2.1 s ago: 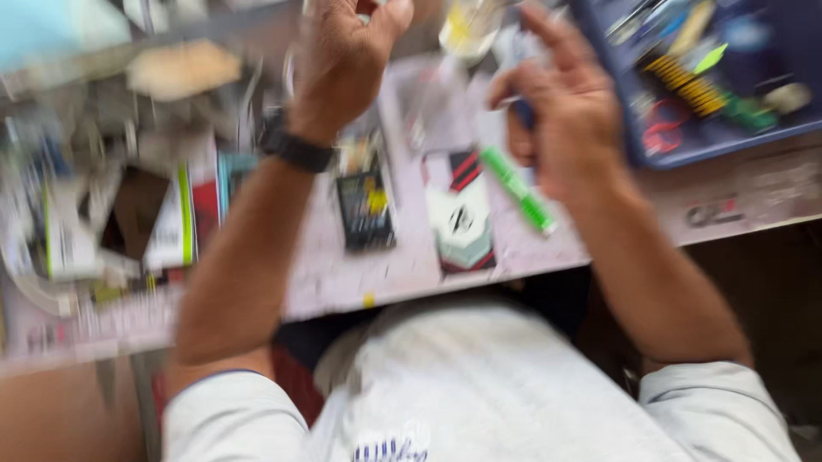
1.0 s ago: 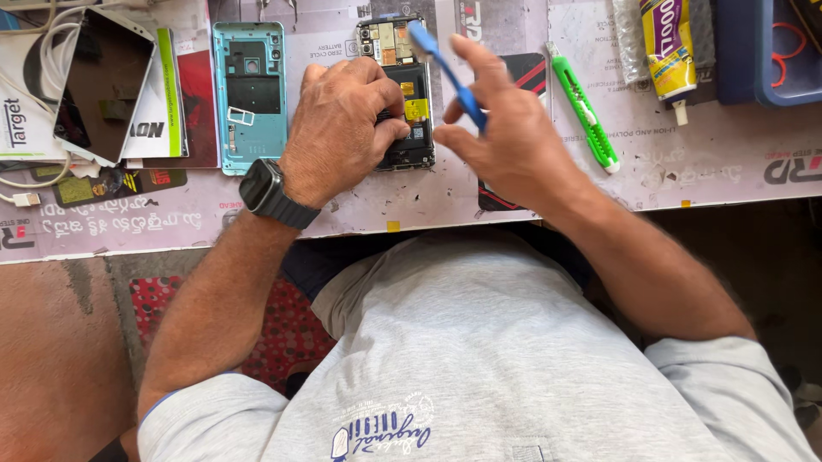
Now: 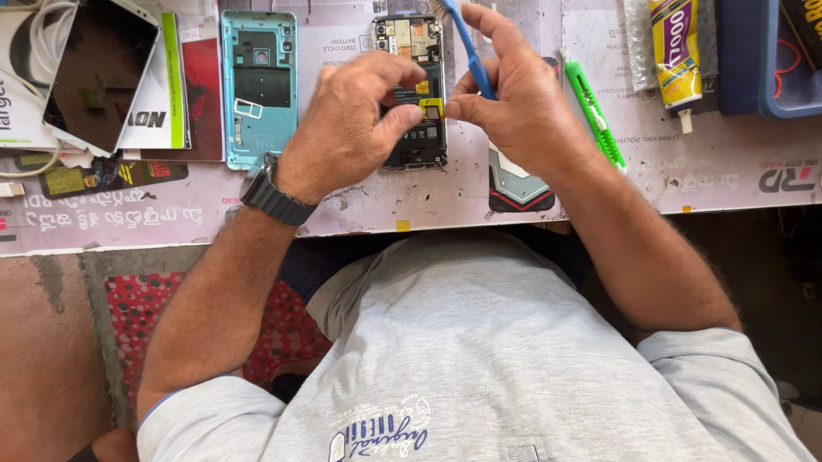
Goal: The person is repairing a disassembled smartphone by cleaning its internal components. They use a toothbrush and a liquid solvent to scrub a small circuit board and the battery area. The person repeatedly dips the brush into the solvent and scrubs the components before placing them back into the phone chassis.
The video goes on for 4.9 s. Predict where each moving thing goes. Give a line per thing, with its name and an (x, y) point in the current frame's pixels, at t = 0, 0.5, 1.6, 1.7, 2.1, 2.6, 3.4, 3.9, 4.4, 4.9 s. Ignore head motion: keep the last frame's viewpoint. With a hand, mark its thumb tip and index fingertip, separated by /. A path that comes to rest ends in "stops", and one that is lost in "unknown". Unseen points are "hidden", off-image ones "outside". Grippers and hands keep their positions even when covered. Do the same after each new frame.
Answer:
blue toothbrush: (475, 64) (514, 35) (469, 110) (469, 108) (474, 112) (479, 116) (476, 114) (477, 114) (472, 104) (469, 118)
small black phone component with orange flex cable: (432, 113) (447, 87) (425, 73) (425, 74) (428, 75) (426, 74) stops
left hand: (419, 114)/(420, 81) (434, 86)/(443, 85) (413, 57)/(419, 50) (416, 60)/(422, 53) (411, 63)/(420, 60) (410, 72)/(420, 63) (408, 70)/(416, 65) (413, 70)/(419, 63) (415, 68)/(423, 61) (409, 70)/(417, 63)
right hand: (448, 108)/(466, 9) (471, 89)/outside (466, 139)/(462, 76) (465, 132)/(459, 71) (467, 138)/(462, 81) (470, 138)/(464, 82) (468, 140)/(459, 83) (464, 141)/(458, 81) (469, 137)/(461, 77) (471, 138)/(463, 79)

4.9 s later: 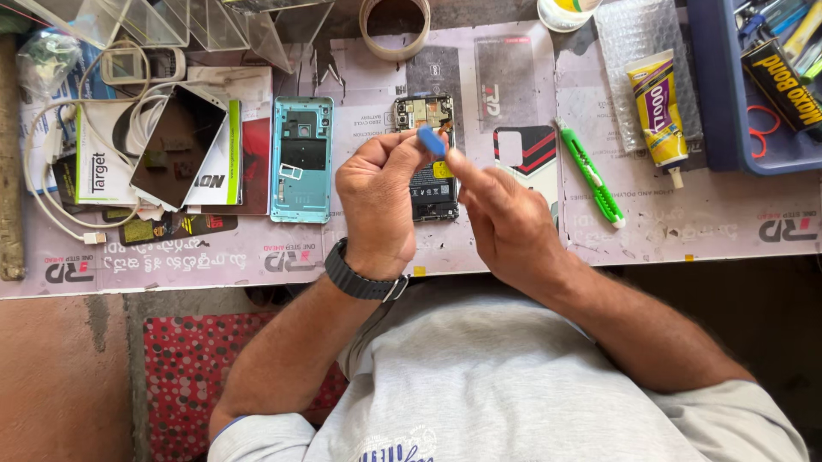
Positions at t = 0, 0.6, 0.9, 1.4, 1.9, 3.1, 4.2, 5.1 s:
blue toothbrush: (465, 176) (467, 177) (528, 126) (478, 138) (494, 133) (596, 89) (659, 14) outside
small black phone component with orange flex cable: (425, 141) (423, 141) (431, 135) (454, 155) (442, 171) (453, 115) outside outside
left hand: (416, 139)/(422, 133) (413, 139)/(421, 134) (413, 145)/(420, 137) (443, 176)/(450, 160) (453, 187)/(441, 156) (449, 122)/(439, 128) outside outside
right hand: (469, 192)/(457, 146) (466, 193)/(455, 150) (503, 150)/(527, 85) (474, 155)/(473, 94) (459, 167)/(491, 81) (587, 112)/(602, 54) outside outside

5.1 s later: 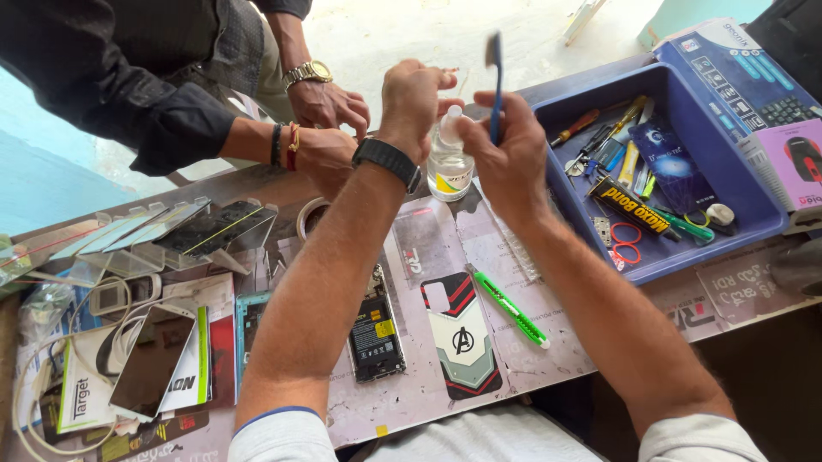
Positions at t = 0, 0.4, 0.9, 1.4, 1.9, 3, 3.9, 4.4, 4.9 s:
blue toothbrush: (496, 118) (473, 177) (472, 179) (448, 298) (385, 339) (395, 316) (397, 325) (394, 320) (441, 293)
small black phone component with orange flex cable: (448, 71) (444, 63) (416, 172) (384, 295) (335, 341) (343, 323) (344, 322) (348, 320) (340, 318)
left hand: (444, 69)/(444, 73) (439, 62)/(437, 74) (432, 77)/(430, 84) (373, 304)/(367, 306) (337, 348)/(330, 355) (346, 328)/(339, 337) (346, 327)/(341, 332) (348, 326)/(342, 333) (343, 322)/(338, 328)
right hand: (466, 119)/(472, 99) (461, 171)/(456, 135) (459, 176)/(454, 136) (448, 321)/(435, 291) (392, 355)/(372, 321) (402, 338)/(382, 306) (405, 335)/(384, 306) (403, 333)/(385, 304) (435, 303)/(430, 277)

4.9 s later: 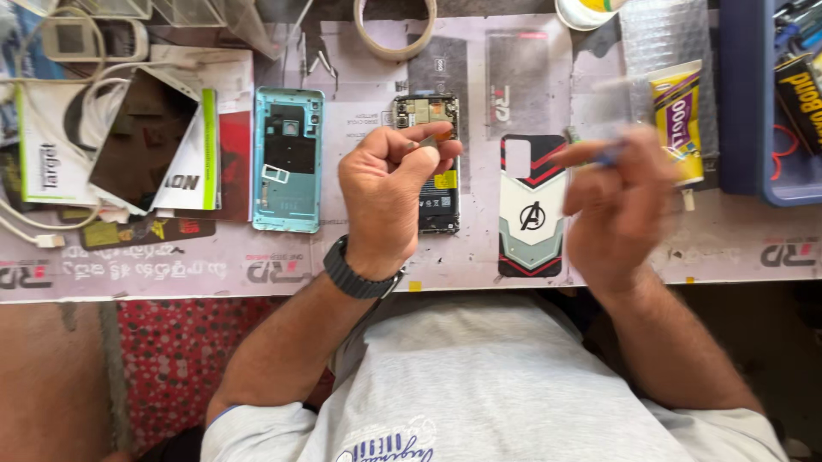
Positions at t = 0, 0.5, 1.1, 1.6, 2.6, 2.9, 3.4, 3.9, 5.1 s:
blue toothbrush: (606, 157) (507, 151) (509, 156) (495, 155) (511, 152) (492, 167) (513, 155) (505, 161) (507, 162)
right hand: (583, 168)/(606, 129) (504, 177)/(510, 133) (507, 179)/(508, 145) (501, 177)/(496, 134) (503, 184)/(502, 139) (496, 188)/(489, 146) (506, 183)/(502, 142) (504, 178)/(500, 135) (502, 185)/(491, 148)

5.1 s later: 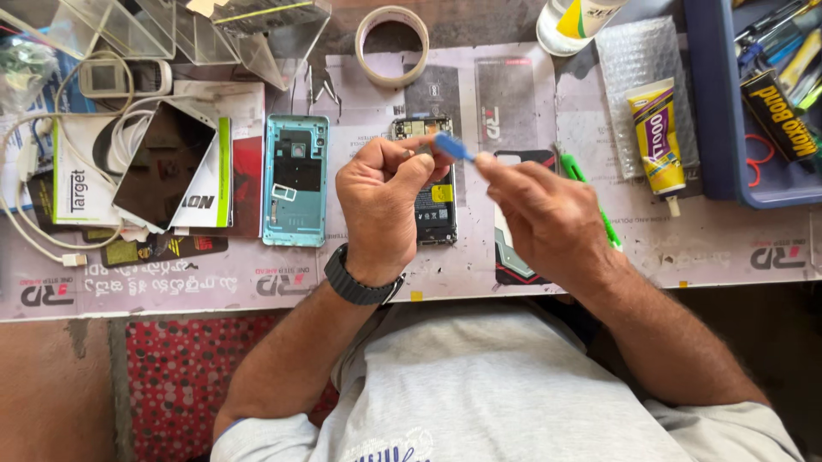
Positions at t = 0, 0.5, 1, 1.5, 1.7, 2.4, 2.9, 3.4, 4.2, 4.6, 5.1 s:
blue toothbrush: (491, 171) (491, 165) (495, 161) (489, 138) (487, 138) (506, 132) (518, 143) (532, 143) (519, 141) (517, 141) (513, 135)
small black phone component with orange flex cable: (425, 149) (421, 145) (421, 146) (458, 181) (452, 180) (462, 158) (453, 166) (449, 166) (472, 179) (462, 162) (445, 143)
left hand: (423, 155)/(419, 160) (418, 153)/(412, 158) (419, 154)/(416, 160) (455, 192)/(448, 194) (452, 191)/(446, 189) (452, 167)/(450, 147) (443, 160)/(442, 144) (441, 155)/(440, 139) (463, 181)/(477, 177) (432, 174)/(434, 142) (439, 158)/(440, 149)
right hand: (489, 193)/(475, 158) (494, 185)/(488, 142) (496, 185)/(492, 141) (469, 192)/(466, 94) (469, 181)/(464, 89) (479, 163)/(489, 99) (506, 171)/(507, 127) (520, 168)/(515, 126) (495, 190)/(487, 137) (481, 186)/(487, 129) (486, 167)/(491, 115)

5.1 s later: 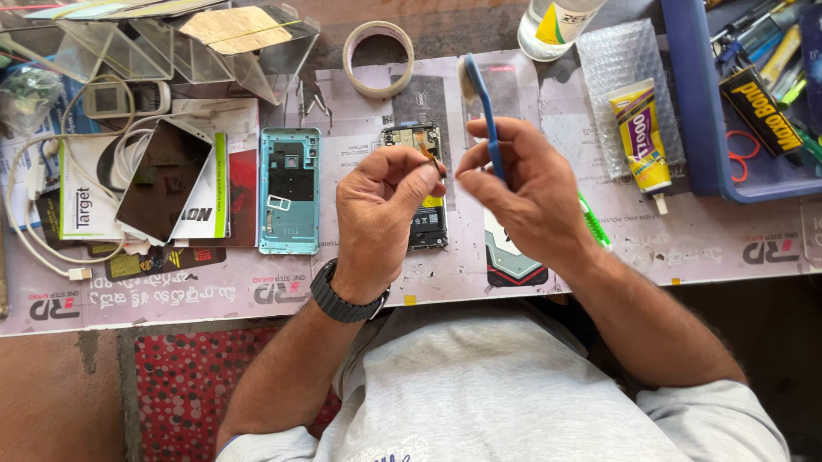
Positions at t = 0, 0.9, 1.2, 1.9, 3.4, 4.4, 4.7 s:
blue toothbrush: (495, 148) (470, 174) (471, 171) (475, 174) (660, 45) (481, 140) (459, 157)
small black phone component with orange flex cable: (432, 158) (399, 139) (400, 138) (404, 130) outside (403, 82) (389, 102)
left hand: (427, 172)/(427, 163) (399, 150)/(401, 145) (400, 150)/(401, 144) (406, 142)/(405, 138) outside (403, 96)/(404, 91) (390, 112)/(392, 110)
right hand: (472, 179)/(474, 131) (467, 200)/(459, 155) (464, 199)/(455, 153) (473, 198)/(463, 149) (649, 60)/outside (474, 169)/(476, 113) (461, 182)/(449, 129)

